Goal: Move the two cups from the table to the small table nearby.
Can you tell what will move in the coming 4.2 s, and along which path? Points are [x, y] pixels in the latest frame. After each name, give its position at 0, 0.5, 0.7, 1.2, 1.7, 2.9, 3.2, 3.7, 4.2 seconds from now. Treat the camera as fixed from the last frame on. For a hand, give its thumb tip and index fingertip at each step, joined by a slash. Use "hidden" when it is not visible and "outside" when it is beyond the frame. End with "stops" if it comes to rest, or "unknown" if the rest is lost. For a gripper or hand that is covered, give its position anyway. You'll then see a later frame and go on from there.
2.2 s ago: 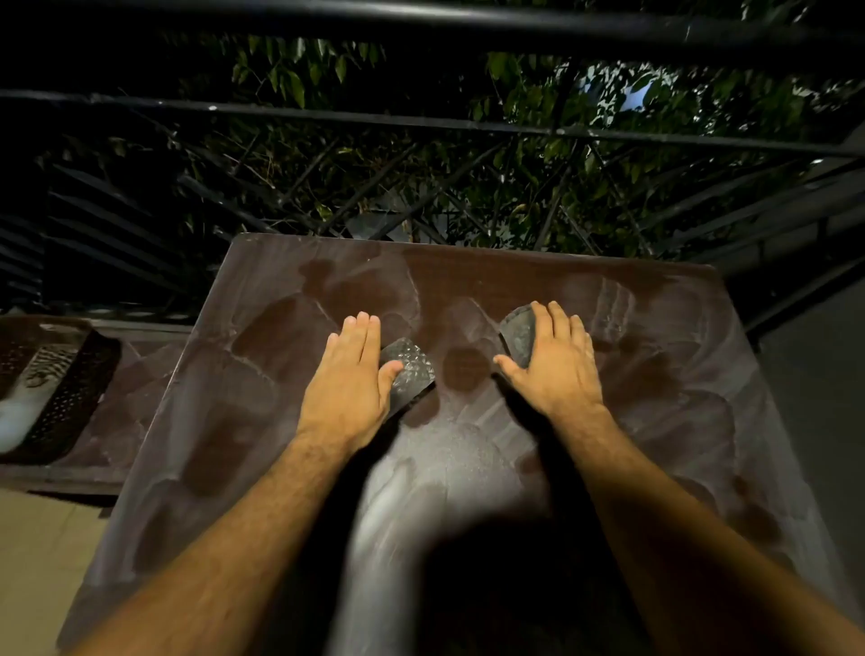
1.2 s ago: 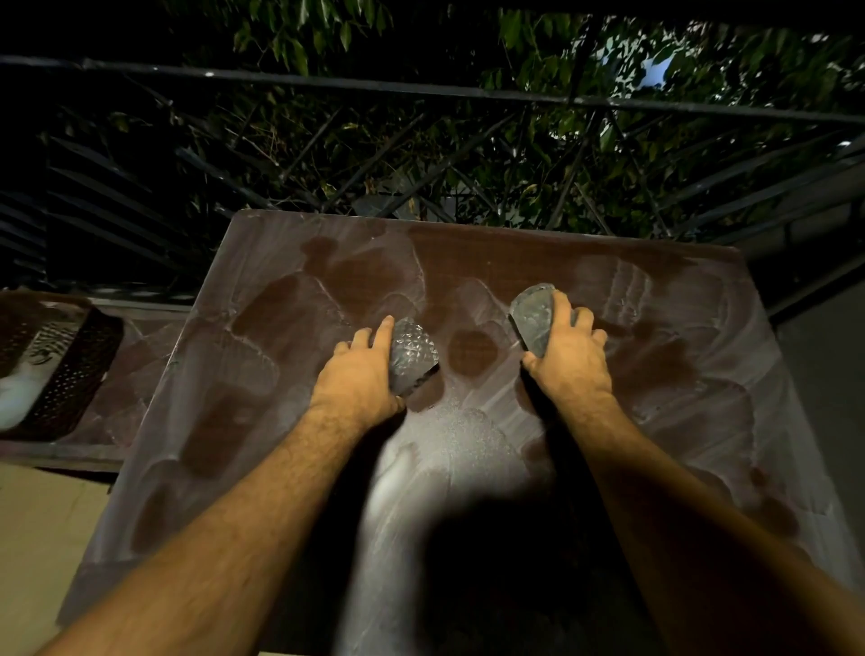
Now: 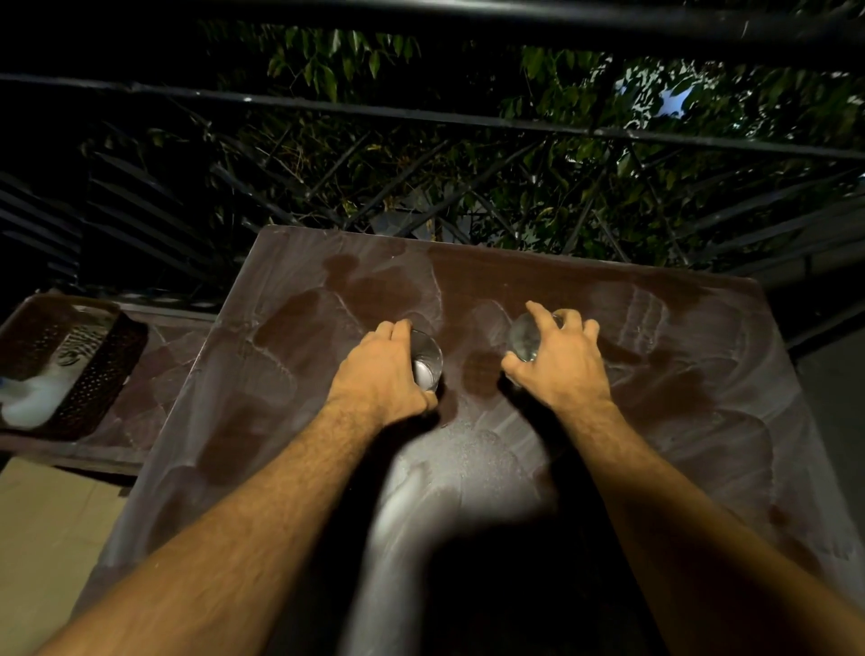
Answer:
clear textured glass cup: [416, 363] [413, 362] [413, 361] [315, 330] [125, 327] [61, 385] [90, 399] [117, 411] [130, 408]
clear glass cup: [532, 339] [539, 344] [539, 343] [474, 294] [270, 245] [109, 302] [123, 314] [138, 328] [141, 336]
left hand: [434, 389]/[404, 323] [455, 394]/[382, 324] [449, 389]/[391, 339] [354, 342]/[285, 311] [147, 322]/[65, 306] [80, 373]/[20, 372] [108, 383]/[52, 383] [129, 390]/[84, 401] [143, 392]/[87, 399]
right hand: [511, 351]/[538, 301] [505, 358]/[574, 306] [506, 354]/[571, 318] [445, 310]/[501, 268] [236, 270]/[289, 219] [100, 331]/[127, 279] [116, 341]/[140, 291] [132, 353]/[153, 307] [137, 363]/[155, 317]

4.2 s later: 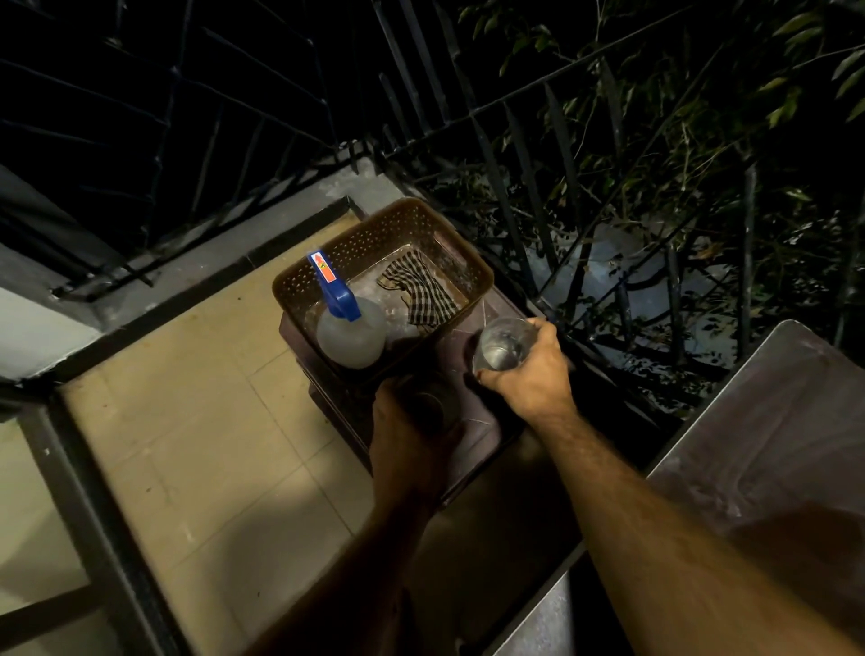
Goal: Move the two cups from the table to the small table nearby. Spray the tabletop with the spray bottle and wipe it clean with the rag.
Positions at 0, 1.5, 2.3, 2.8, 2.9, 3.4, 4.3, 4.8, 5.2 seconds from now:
spray bottle with blue nozzle: [349, 325] [350, 315] [355, 315] [358, 299] [370, 292] [526, 323] hidden hidden outside
checkered rag: [419, 287] [419, 287] [402, 269] [434, 218] [457, 207] [817, 135] hidden hidden hidden
left hand: [468, 424]/[404, 379] [378, 322]/[322, 267] [378, 295]/[340, 261] [378, 267]/[355, 255] [389, 252]/[370, 237] [645, 210]/[630, 203] unknown
right hand: [475, 371]/[525, 322] [403, 273]/[419, 232] [383, 278]/[409, 266] [446, 225]/[452, 192] [471, 213]/[478, 178] [862, 155]/outside unknown

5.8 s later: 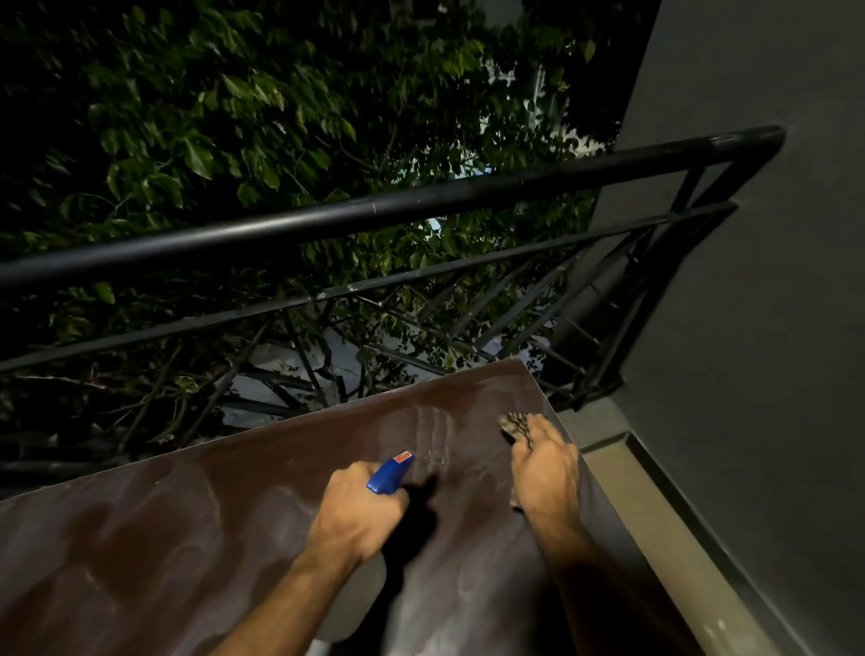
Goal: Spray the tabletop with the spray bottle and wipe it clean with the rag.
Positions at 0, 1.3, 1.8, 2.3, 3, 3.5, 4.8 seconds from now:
spray bottle with blue nozzle: [357, 560] [371, 492] [334, 504] [300, 539] [172, 592] [165, 553] outside
checkered rag: [518, 431] [455, 396] [383, 425] [438, 415] [371, 435] [397, 402] [135, 514]
left hand: [393, 495]/[380, 506] [401, 435]/[392, 447] [363, 442]/[360, 449] [333, 470]/[321, 483] [223, 509]/[204, 525] [216, 477]/[204, 489] outside
right hand: [525, 436]/[536, 414] [472, 401]/[466, 372] [388, 437]/[371, 404] [431, 434]/[432, 404] [373, 441]/[378, 417] [397, 407]/[404, 384] [145, 522]/[143, 490]

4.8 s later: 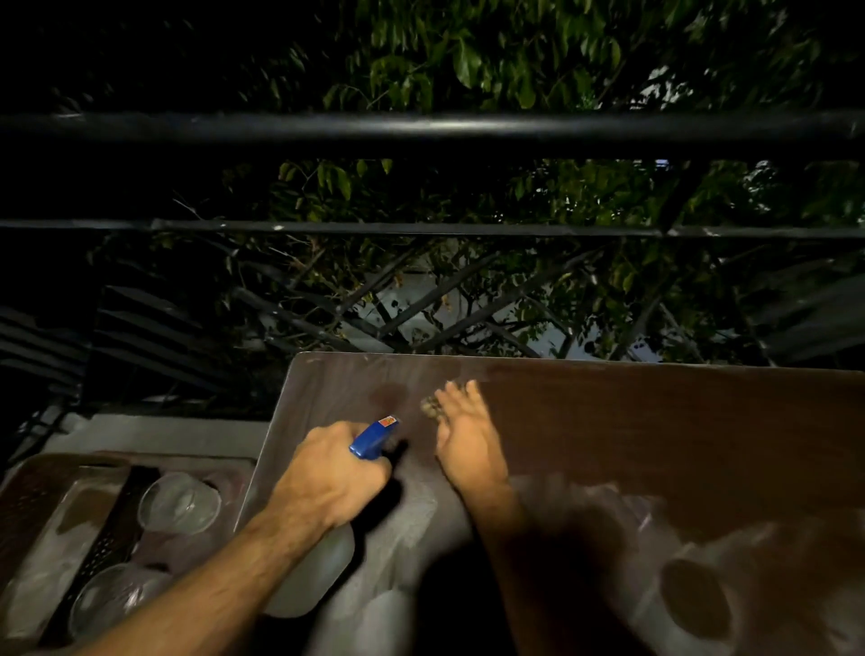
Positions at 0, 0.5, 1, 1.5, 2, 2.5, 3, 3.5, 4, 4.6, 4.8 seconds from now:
spray bottle with blue nozzle: [322, 536] [258, 534] [257, 526] [225, 543] [197, 530] [182, 522] [185, 518] [210, 516] [203, 505] [182, 546] [174, 562]
checkered rag: [438, 407] [487, 369] [416, 377] [319, 441] [298, 427] [299, 367] [290, 368] [427, 357] [311, 375] [298, 493] [331, 405]
left hand: [371, 460]/[361, 470] [308, 453]/[297, 463] [306, 446]/[299, 456] [281, 455]/[269, 471] [247, 438]/[239, 451] [229, 432]/[220, 444] [237, 442]/[233, 454] [253, 442]/[246, 453] [245, 438]/[238, 450] [235, 450]/[223, 465] [225, 464]/[216, 476]
right hand: [450, 418]/[444, 386] [488, 380]/[494, 352] [430, 382]/[418, 356] [309, 466]/[305, 445] [306, 432]/[296, 412] [309, 376]/[300, 350] [298, 371]/[290, 347] [432, 368]/[438, 337] [330, 375]/[315, 346] [313, 500]/[287, 479] [346, 410]/[334, 381]

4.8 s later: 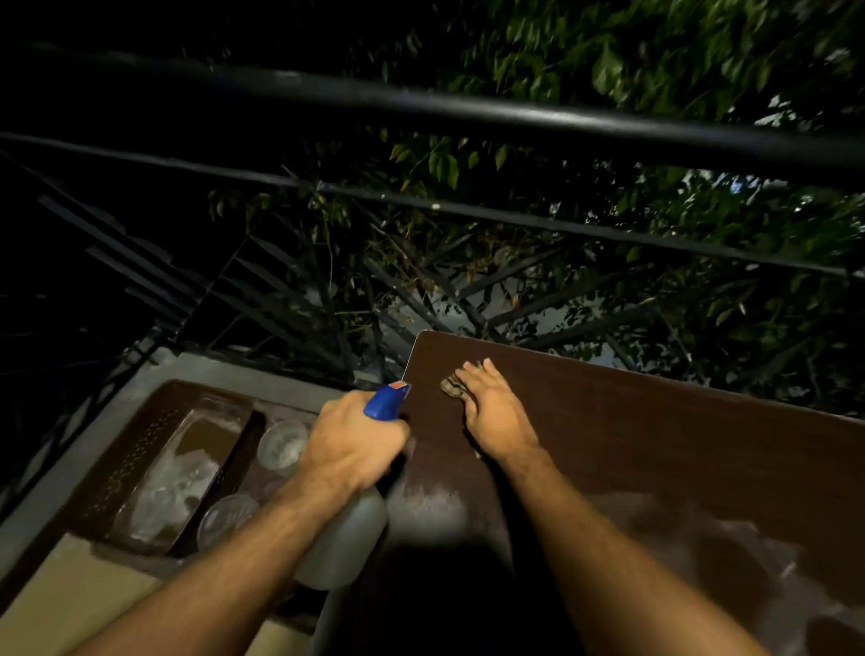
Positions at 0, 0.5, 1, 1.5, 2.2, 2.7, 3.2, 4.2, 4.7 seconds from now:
spray bottle with blue nozzle: [347, 506] [327, 614] outside outside outside outside outside outside outside
checkered rag: [458, 387] [408, 568] [387, 534] [381, 475] [437, 517] [477, 479] [483, 622] [393, 541] outside
left hand: [393, 424]/[387, 433] [373, 505]/[368, 518] [368, 548]/[359, 556] [335, 589]/[327, 614] outside outside outside outside outside
right hand: [473, 394]/[463, 363] [427, 560]/[400, 535] [390, 548]/[359, 520] [395, 487]/[374, 451] [456, 529]/[434, 491] [497, 493]/[477, 459] [510, 629]/[470, 608] [409, 551]/[392, 513] outside

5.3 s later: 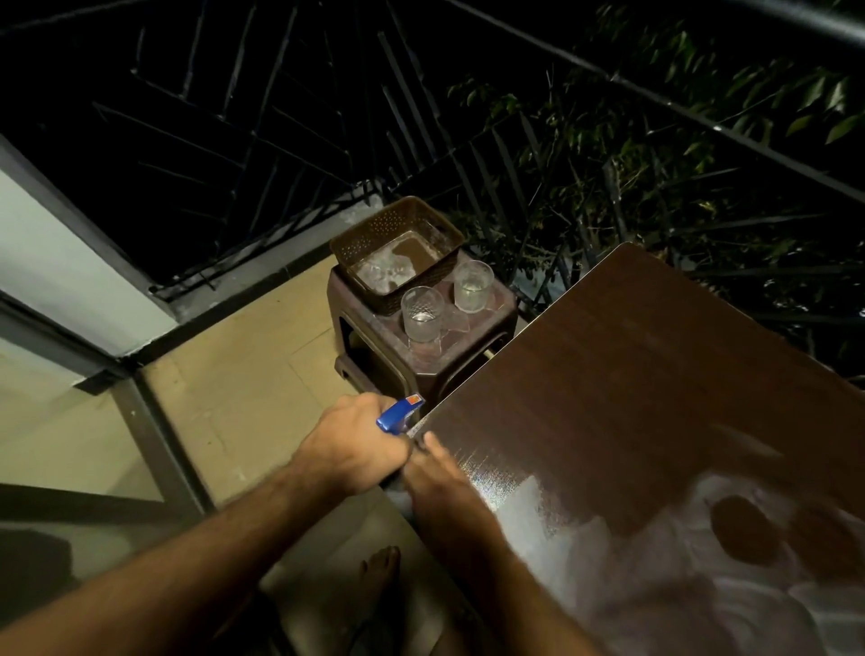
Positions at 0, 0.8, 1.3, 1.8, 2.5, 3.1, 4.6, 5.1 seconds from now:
spray bottle with blue nozzle: [362, 467] [341, 487] [398, 475] [487, 470] [604, 510] [674, 518] [711, 523] [817, 594]
checkered rag: [409, 467] [398, 479] [416, 529] [583, 435] [653, 535] [788, 500] [732, 510] hidden
left hand: [399, 436]/[398, 441] [398, 430]/[393, 436] [459, 428]/[449, 437] [558, 436]/[549, 443] [693, 507]/[700, 516] [750, 509]/[785, 531] [777, 500]/[781, 507] outside
right hand: [410, 484]/[395, 456] [430, 471]/[414, 448] [465, 502]/[450, 482] [585, 472]/[578, 433] [665, 565]/[657, 518] [795, 528]/[804, 493] [736, 537]/[718, 507] [755, 588]/[752, 555]

